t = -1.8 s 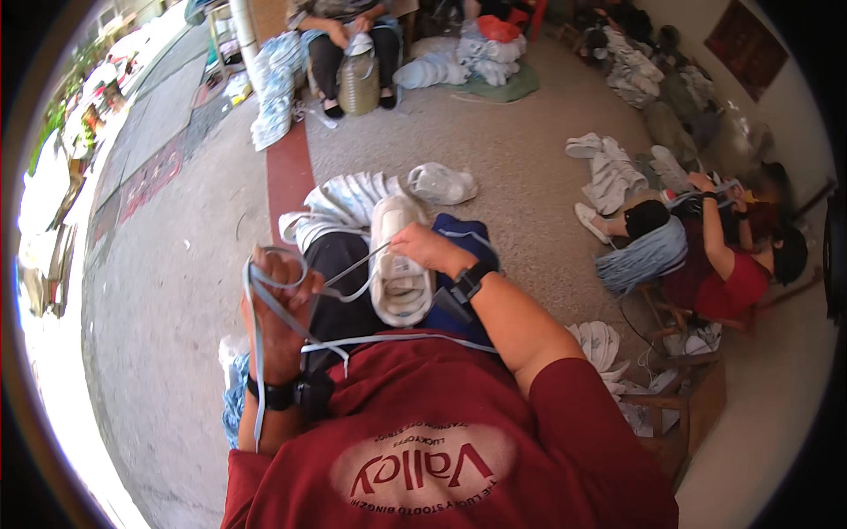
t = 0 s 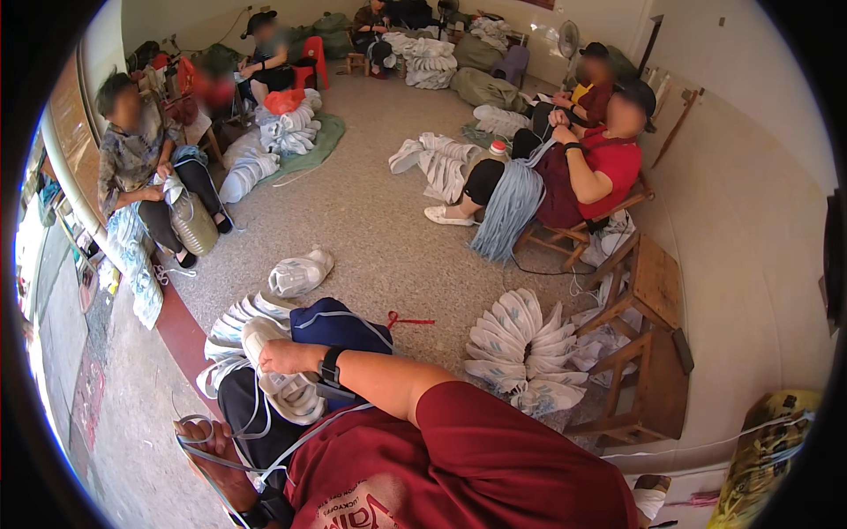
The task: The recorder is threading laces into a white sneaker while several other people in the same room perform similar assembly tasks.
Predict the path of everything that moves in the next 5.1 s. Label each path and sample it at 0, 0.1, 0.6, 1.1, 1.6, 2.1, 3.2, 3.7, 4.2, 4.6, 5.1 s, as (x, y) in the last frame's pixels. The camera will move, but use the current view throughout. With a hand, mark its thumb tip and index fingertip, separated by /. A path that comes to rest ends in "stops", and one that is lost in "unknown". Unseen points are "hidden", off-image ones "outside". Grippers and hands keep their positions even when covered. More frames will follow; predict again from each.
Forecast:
white sneaker: (283, 373) (282, 369) (282, 369) (284, 381) (294, 363) (296, 360) (291, 359) (278, 358) (287, 361) stops
light blue shoelace: (238, 434) (238, 430) (240, 431) (244, 443) (246, 428) (246, 428) (198, 426) (250, 425) (249, 382) (285, 347) (279, 351)
left hand: (177, 426)/(198, 442) (178, 424)/(197, 438) (178, 423)/(199, 438) (184, 436)/(200, 449) (177, 421)/(206, 445) (177, 427)/(203, 441) (143, 421)/(181, 449) (267, 448)/(284, 456) (150, 477)/(185, 493) (248, 512)/(263, 517) (287, 368)/(273, 359)
right hand: (263, 370)/(264, 368) (263, 368)/(265, 366) (262, 368)/(266, 366) (265, 372)/(267, 372) (272, 363)/(275, 367) (274, 361)/(276, 365) (306, 393)/(305, 393) (287, 391)/(274, 377) (384, 254)/(384, 271) (460, 343)/(469, 341) (307, 372)/(293, 341)

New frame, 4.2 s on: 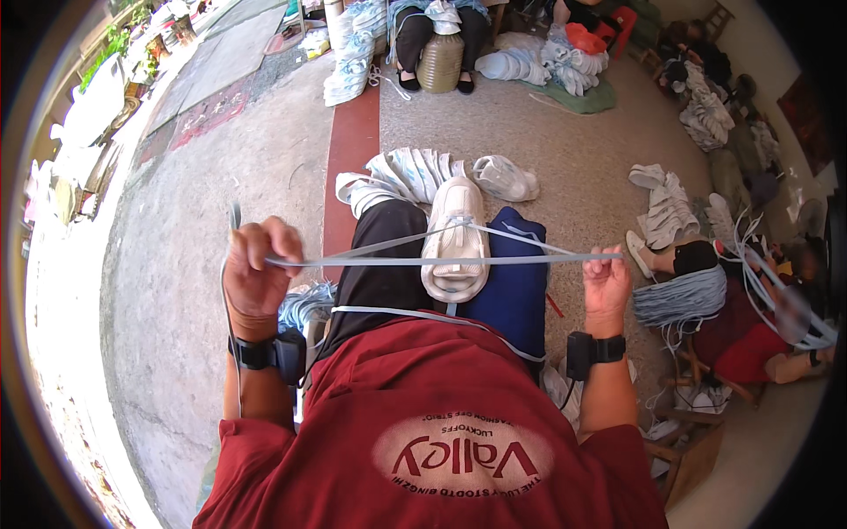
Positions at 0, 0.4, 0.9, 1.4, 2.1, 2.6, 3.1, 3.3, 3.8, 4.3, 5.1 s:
light blue shoelace: (450, 238) (454, 227) (461, 228) (458, 224) (459, 225) (445, 225) (457, 228) (456, 227) (457, 227) (455, 227) (453, 217)
left hand: (233, 224)/(257, 269) (268, 308)/(275, 323) (455, 248)/(450, 229) (406, 228)/(408, 222) (178, 335)/(180, 335) (227, 322)/(224, 330) (425, 262)/(419, 264) (425, 232)/(416, 233) (424, 230)/(414, 234) (427, 229)/(417, 233) (470, 239)/(467, 237)
right hand: (623, 249)/(610, 260) (569, 357)/(574, 363) (465, 265)/(478, 231) (511, 254)/(519, 254) (660, 407)/(655, 411) (607, 362)/(612, 370) (494, 236)/(497, 236) (480, 226)/(484, 233) (480, 226)/(485, 228) (471, 224)/(478, 229) (477, 232)/(474, 230)

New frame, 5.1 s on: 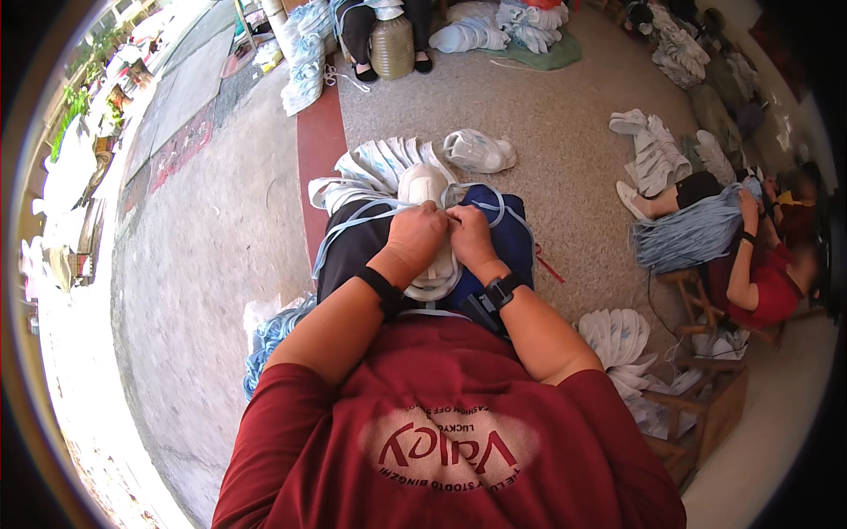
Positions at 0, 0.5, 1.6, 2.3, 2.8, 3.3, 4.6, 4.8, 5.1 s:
light blue shoelace: (421, 206) (412, 213) (407, 207) (409, 207) (452, 217) (428, 220) stops
left hand: (442, 226)/(438, 224) (394, 238)/(391, 245) (419, 226)/(413, 222) (408, 228)/(409, 217) (439, 215)/(430, 211) (211, 311)/(210, 307) (413, 217)/(402, 220) (406, 206)/(402, 206) (409, 214)/(407, 221)
right hand: (449, 217)/(445, 215) (424, 228)/(420, 221) (427, 221)/(428, 217) (421, 229)/(419, 228) (575, 191)/(558, 198) (669, 346)/(670, 349) (452, 220)/(459, 222) (455, 207)/(454, 209) (453, 217)/(454, 222)

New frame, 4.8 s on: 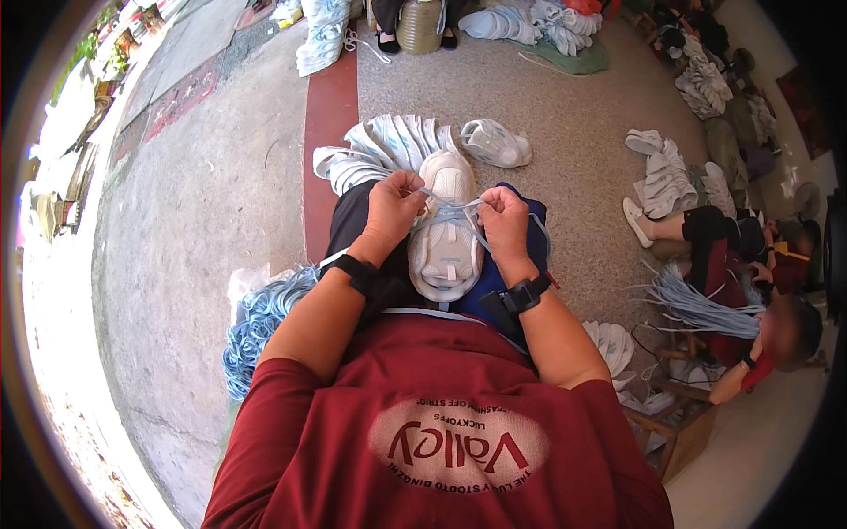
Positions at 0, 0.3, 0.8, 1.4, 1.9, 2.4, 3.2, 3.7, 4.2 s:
light blue shoelace: (449, 212) (450, 212) (451, 214) (450, 215) (445, 214) (451, 218) (423, 207) (425, 207) (446, 215)
left hand: (427, 194)/(423, 194) (431, 204)/(428, 211) (428, 215)/(417, 219) (418, 211)/(410, 210) (355, 217)/(348, 221) (307, 248)/(304, 246) (183, 347)/(183, 344) (221, 303)/(217, 315) (415, 239)/(409, 242)
right hand: (479, 204)/(479, 206) (477, 214)/(477, 220) (475, 220)/(482, 227) (478, 218)/(481, 225) (546, 240)/(553, 240) (586, 273)/(592, 275) (603, 408)/(600, 413) (588, 362)/(590, 369) (473, 225)/(484, 225)

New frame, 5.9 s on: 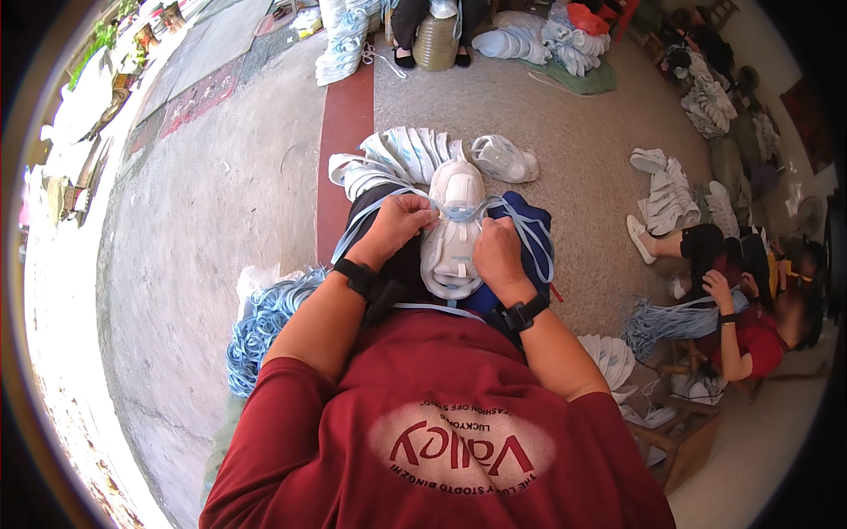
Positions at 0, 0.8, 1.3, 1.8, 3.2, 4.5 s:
left hand: (437, 211)/(436, 219) (448, 232)/(441, 229) (436, 227)/(436, 223) (472, 241)/(477, 228) (447, 234)/(442, 233) (458, 237)/(460, 237)
right hand: (477, 234)/(483, 233) (460, 228)/(456, 225) (450, 225)/(450, 224) (481, 230)/(486, 230) (510, 243)/(505, 242) (464, 222)/(464, 226)

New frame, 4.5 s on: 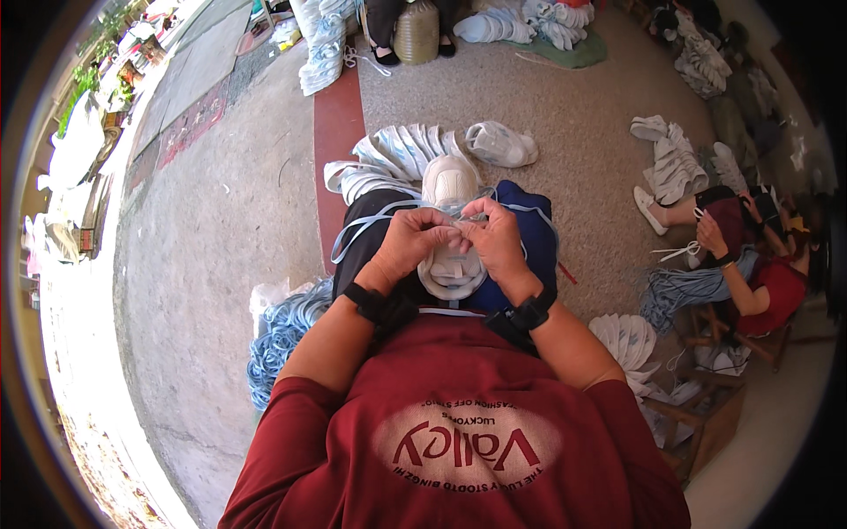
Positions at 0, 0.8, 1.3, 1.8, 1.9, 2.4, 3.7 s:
left hand: (454, 235)/(456, 236) (433, 229)/(435, 224) (408, 195)/(409, 204) (227, 278)/(227, 278) (279, 248)/(274, 239) (427, 211)/(424, 205) (367, 249)/(356, 247)
right hand: (458, 220)/(459, 223) (442, 225)/(445, 226) (477, 197)/(480, 204) (648, 307)/(649, 308) (617, 278)/(618, 273) (477, 213)/(477, 214) (573, 251)/(579, 255)

